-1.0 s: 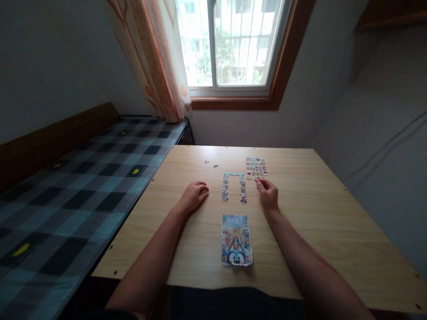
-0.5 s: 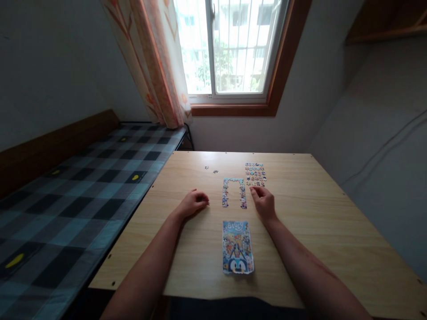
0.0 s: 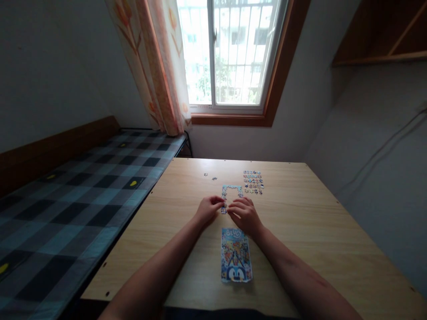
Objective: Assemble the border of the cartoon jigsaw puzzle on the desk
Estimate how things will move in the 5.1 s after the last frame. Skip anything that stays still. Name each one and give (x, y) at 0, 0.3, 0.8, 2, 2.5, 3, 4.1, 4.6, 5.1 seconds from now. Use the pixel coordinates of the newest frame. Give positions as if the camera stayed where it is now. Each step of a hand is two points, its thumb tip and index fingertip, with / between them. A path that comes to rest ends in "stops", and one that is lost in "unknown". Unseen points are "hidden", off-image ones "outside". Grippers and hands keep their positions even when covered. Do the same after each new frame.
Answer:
blue and cream puzzle piece: (206, 174) (206, 174) (206, 174) (206, 174) (206, 174) (206, 174) hidden (208, 190) (212, 204)
left hand: (225, 204)/(225, 203) (228, 208)/(228, 207) (225, 204)/(226, 204) (223, 207)/(219, 195) (223, 206)/(219, 196) (216, 199)/(212, 193) (209, 182)/(205, 176) (206, 193)/(209, 191) (203, 202)/(209, 195)
right hand: (229, 211)/(226, 212) (229, 211)/(226, 213) (229, 210)/(227, 212) (230, 214)/(227, 214) (240, 203)/(237, 202) (247, 199)/(244, 197) (252, 195)/(249, 194) stops

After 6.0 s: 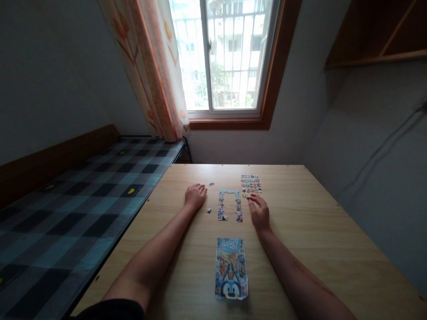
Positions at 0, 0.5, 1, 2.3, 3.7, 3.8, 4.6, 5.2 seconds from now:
dark navy puzzle piece: (211, 184) (212, 184) (213, 184) (228, 211) (227, 211) (229, 209) (230, 218) (230, 218)
left hand: (205, 189)/(204, 187) (211, 185)/(210, 185) (215, 185)/(212, 185) (232, 214)/(227, 215) (225, 210)/(226, 218) (223, 209)/(225, 212) (223, 216)/(223, 205) (223, 216)/(223, 206)
right hand: (250, 200)/(247, 199) (249, 199)/(246, 198) (250, 199)/(246, 198) (229, 215)/(229, 215) (232, 213)/(229, 214) (233, 212)/(230, 212) (232, 219)/(230, 220) (234, 221)/(230, 221)

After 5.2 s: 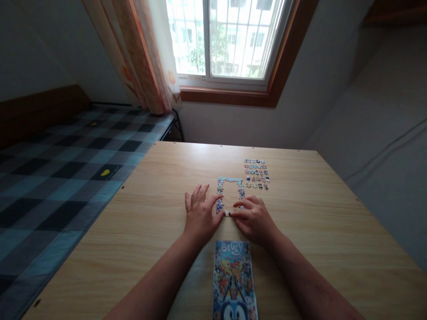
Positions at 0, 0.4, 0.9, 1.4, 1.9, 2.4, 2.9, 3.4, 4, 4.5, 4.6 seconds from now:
blue and cream puzzle piece: hidden (205, 205) (205, 205) (205, 204) (205, 205) (229, 206) (239, 210) (240, 212) stops
left hand: (221, 211)/(221, 198) (213, 201)/(212, 194) (201, 199)/(203, 198) (206, 205)/(207, 208) (205, 208)/(203, 209) (229, 208)/(229, 201) (239, 211)/(239, 213) (238, 211)/(240, 213) (236, 209)/(235, 209) (237, 215)/(240, 213) (237, 214)/(240, 213)
right hand: (235, 218)/(230, 218) (260, 200)/(250, 202) (265, 197)/(256, 199) (261, 197)/(253, 200) (256, 199)/(248, 203) (256, 210)/(248, 212) (247, 216)/(243, 218) stops

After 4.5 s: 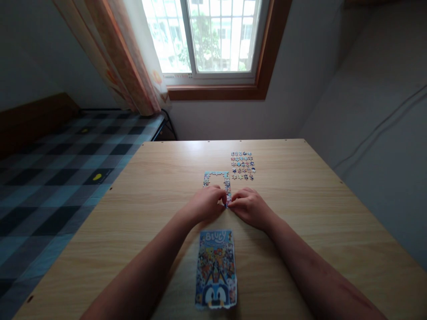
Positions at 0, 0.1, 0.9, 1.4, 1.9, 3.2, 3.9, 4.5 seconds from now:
left hand: (222, 207)/(225, 205) (222, 206)/(225, 205) (224, 202)/(221, 204) (222, 197)/(218, 200) (217, 203)/(212, 203) (216, 205)/(211, 204) (216, 205)/(211, 204) (195, 173)/(192, 170)
right hand: (230, 207)/(227, 209) (231, 207)/(228, 209) (231, 207)/(228, 209) (230, 208)/(227, 209) (230, 208)/(228, 209) (223, 208)/(221, 210) (231, 205)/(227, 205) (232, 206)/(227, 198)

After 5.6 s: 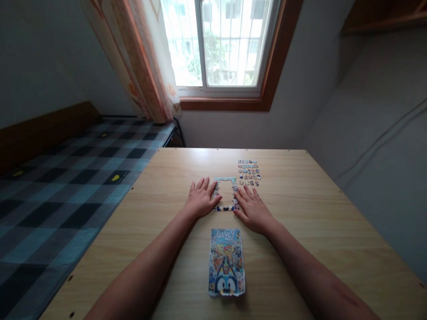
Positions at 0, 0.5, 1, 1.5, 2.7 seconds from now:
left hand: (221, 197)/(216, 182) (212, 190)/(206, 180) (203, 185)/(196, 177) (170, 180)/(160, 176) (139, 188)/(131, 184)
right hand: (234, 211)/(234, 194) (238, 207)/(233, 193) (243, 202)/(238, 202) (265, 191)/(261, 186) (351, 216)/(362, 215)

